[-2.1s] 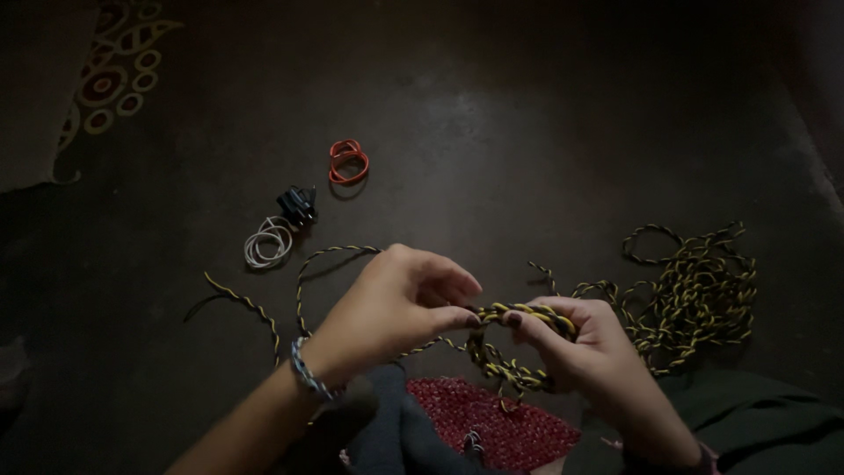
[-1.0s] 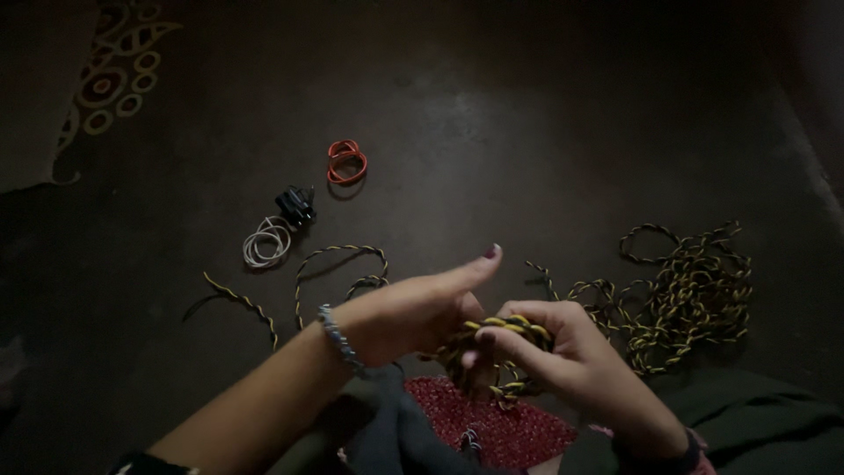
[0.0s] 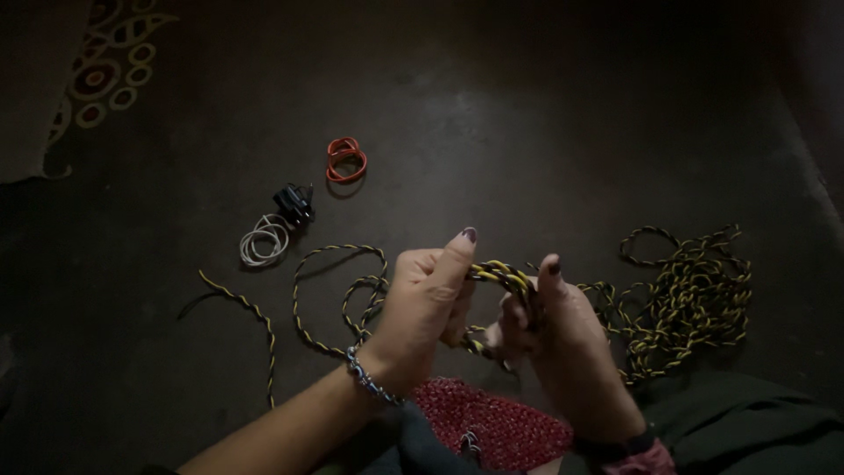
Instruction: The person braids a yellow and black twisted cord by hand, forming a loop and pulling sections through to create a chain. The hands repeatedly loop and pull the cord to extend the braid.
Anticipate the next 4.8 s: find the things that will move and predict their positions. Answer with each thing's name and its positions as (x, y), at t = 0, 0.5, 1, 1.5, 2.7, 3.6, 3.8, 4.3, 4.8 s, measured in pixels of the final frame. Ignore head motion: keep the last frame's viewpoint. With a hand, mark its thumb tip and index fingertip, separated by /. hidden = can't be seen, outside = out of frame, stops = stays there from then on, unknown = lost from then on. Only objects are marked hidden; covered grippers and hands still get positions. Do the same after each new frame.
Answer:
yellow and black twisted cord: (498, 301) (501, 300) (505, 323) (507, 310) (497, 291) (508, 323) (523, 320) (515, 290) (510, 298)
left hand: (463, 234)/(442, 295) (454, 242)/(463, 313) (512, 254)/(497, 328) (515, 272)/(517, 317) (485, 260)/(484, 305) (508, 280)/(482, 374) (513, 294)/(495, 349) (500, 272)/(482, 328) (467, 255)/(475, 324)
right hand: (561, 261)/(526, 322) (568, 250)/(559, 318) (530, 260)/(519, 319) (555, 268)/(520, 325) (529, 284)/(487, 295) (473, 338)/(482, 315) (478, 341)/(488, 301) (545, 298)/(521, 264) (568, 296)/(534, 323)

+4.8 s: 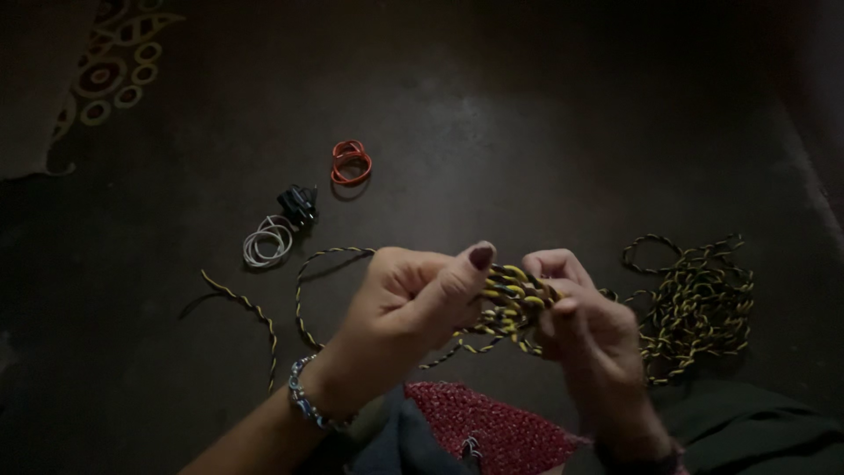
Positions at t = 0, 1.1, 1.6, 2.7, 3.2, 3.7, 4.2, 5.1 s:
yellow and black twisted cord: (512, 301) (511, 273) (504, 306) (473, 282) (479, 291) (477, 300) (482, 311) (480, 311)
left hand: (469, 258)/(476, 328) (446, 253)/(472, 330) (418, 204)/(483, 340) (471, 235)/(469, 297) (472, 250)/(444, 319) (470, 236)/(451, 302) (480, 247)/(472, 304) (496, 259)/(475, 327)
right hand: (570, 300)/(536, 326) (549, 285)/(527, 276) (538, 297)/(541, 282) (518, 296)/(519, 250) (562, 300)/(539, 334) (548, 284)/(554, 246) (527, 290)/(537, 262) (533, 268)/(534, 247)

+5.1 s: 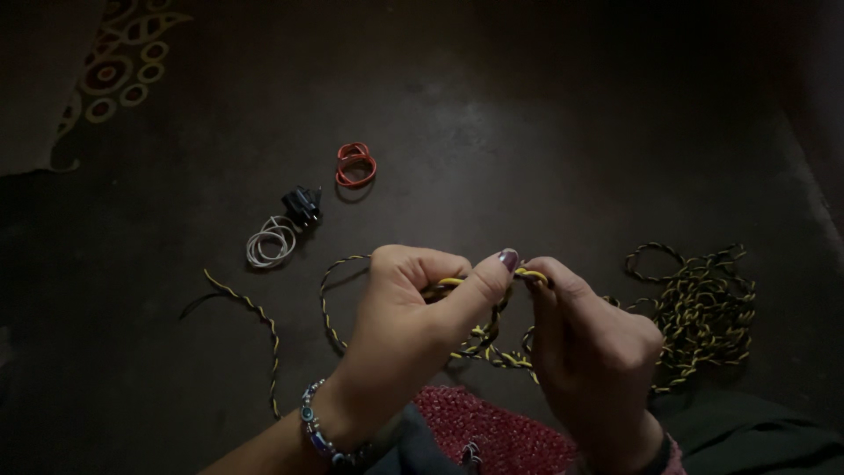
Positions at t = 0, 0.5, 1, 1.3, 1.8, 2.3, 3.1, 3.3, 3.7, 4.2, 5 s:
yellow and black twisted cord: (485, 317) (504, 333) (502, 302) (496, 294) (495, 305) (468, 312) (454, 267) (453, 265) (445, 252) (444, 256) (462, 278)
left hand: (502, 266)/(480, 332) (486, 263)/(478, 326) (459, 240)/(435, 299) (454, 240)/(418, 296) (447, 201)/(482, 323) (481, 227)/(466, 305) (421, 207)/(413, 280) (418, 203)/(409, 275) (395, 192)/(394, 261) (394, 193)/(370, 261) (443, 211)/(421, 290)
right hand: (538, 275)/(540, 254) (567, 301)/(491, 322) (579, 259)/(514, 296) (559, 258)/(540, 321) (554, 251)/(560, 308) (495, 264)/(473, 268) (528, 302)/(513, 276) (543, 299)/(524, 281) (592, 292)/(560, 299) (522, 310)/(511, 291) (486, 321)/(476, 293)

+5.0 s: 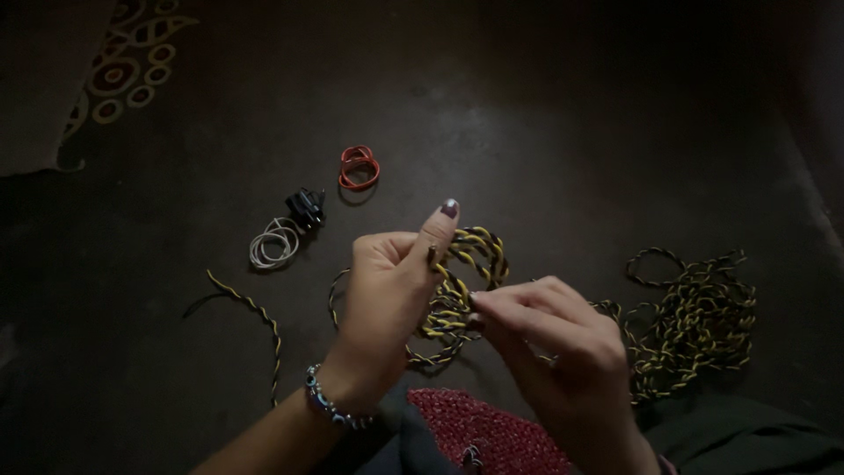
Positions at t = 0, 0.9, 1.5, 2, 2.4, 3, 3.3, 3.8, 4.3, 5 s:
yellow and black twisted cord: (462, 277) (485, 283) (498, 300) (511, 313) (493, 313) (507, 314) (517, 314) (522, 329) (524, 338) (500, 338)
left hand: (443, 210)/(421, 289) (532, 311)/(488, 343) (546, 360)/(496, 329) (510, 274)/(479, 329) (496, 260)/(495, 306) (506, 265)/(511, 314) (523, 278)/(523, 327) (523, 281)/(510, 336) (515, 295)/(501, 345) (509, 285)/(513, 329)
right hand: (486, 321)/(476, 292) (547, 264)/(508, 268) (529, 299)/(511, 293) (598, 276)/(582, 264) (541, 321)/(531, 299) (512, 312)/(553, 284) (535, 291)/(560, 255) (568, 312)/(538, 280) (570, 284)/(520, 296) (541, 371)/(530, 296)

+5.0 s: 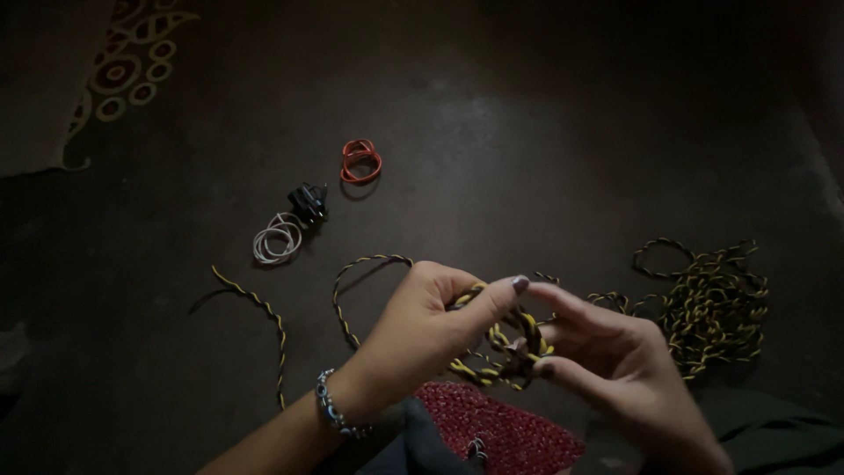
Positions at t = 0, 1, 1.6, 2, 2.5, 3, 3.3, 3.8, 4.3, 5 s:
yellow and black twisted cord: (504, 338) (517, 322) (532, 317) (525, 331) (513, 333) (492, 343) (515, 318) (516, 320) (530, 328) (507, 287)
left hand: (513, 285)/(517, 329) (518, 291)/(529, 322) (528, 294)/(539, 334) (527, 297)/(527, 338) (515, 315)/(526, 306) (500, 283)/(484, 297) (489, 301)/(473, 319) (513, 339)/(519, 346) (519, 335)/(521, 350) (399, 214)/(448, 289)
right hand: (545, 370)/(533, 295) (537, 326)/(570, 298) (547, 328)/(573, 301) (539, 328)/(571, 326) (545, 336)/(565, 334) (539, 346)/(568, 342) (550, 304)/(562, 288) (546, 335)/(517, 311) (601, 323)/(563, 371) (600, 279)/(580, 318)

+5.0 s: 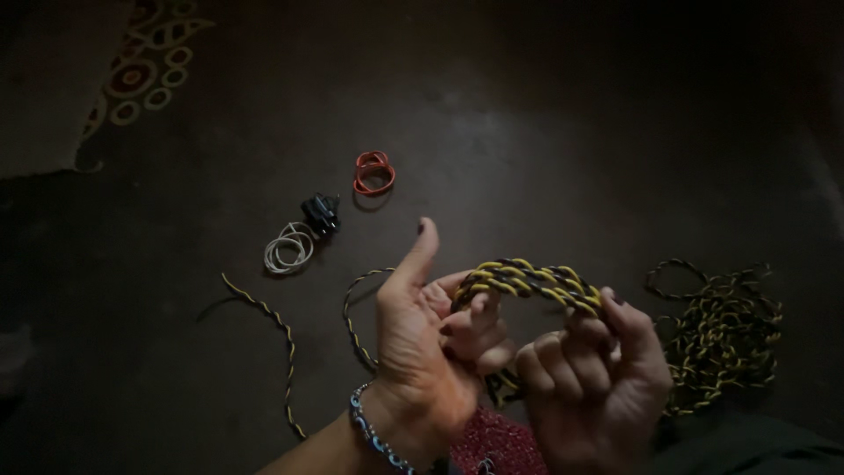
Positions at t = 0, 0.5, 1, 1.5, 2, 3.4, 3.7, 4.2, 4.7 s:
yellow and black twisted cord: (527, 301) (508, 321) (503, 344) (516, 350) (516, 337) (524, 338) (519, 344) (525, 348) (505, 324)
left hand: (419, 224)/(468, 301) (444, 249)/(455, 319) (519, 258)/(507, 353) (509, 284)/(489, 351) (475, 262)/(460, 329) (534, 284)/(498, 347) (530, 295)/(498, 358) (511, 290)/(490, 355) (487, 261)/(477, 314)
right hand: (621, 295)/(601, 335) (571, 295)/(583, 341) (539, 284)/(509, 354) (548, 261)/(520, 333) (589, 304)/(500, 365) (555, 291)/(543, 350) (549, 290)/(529, 341) (597, 293)/(512, 322) (539, 331)/(538, 300)

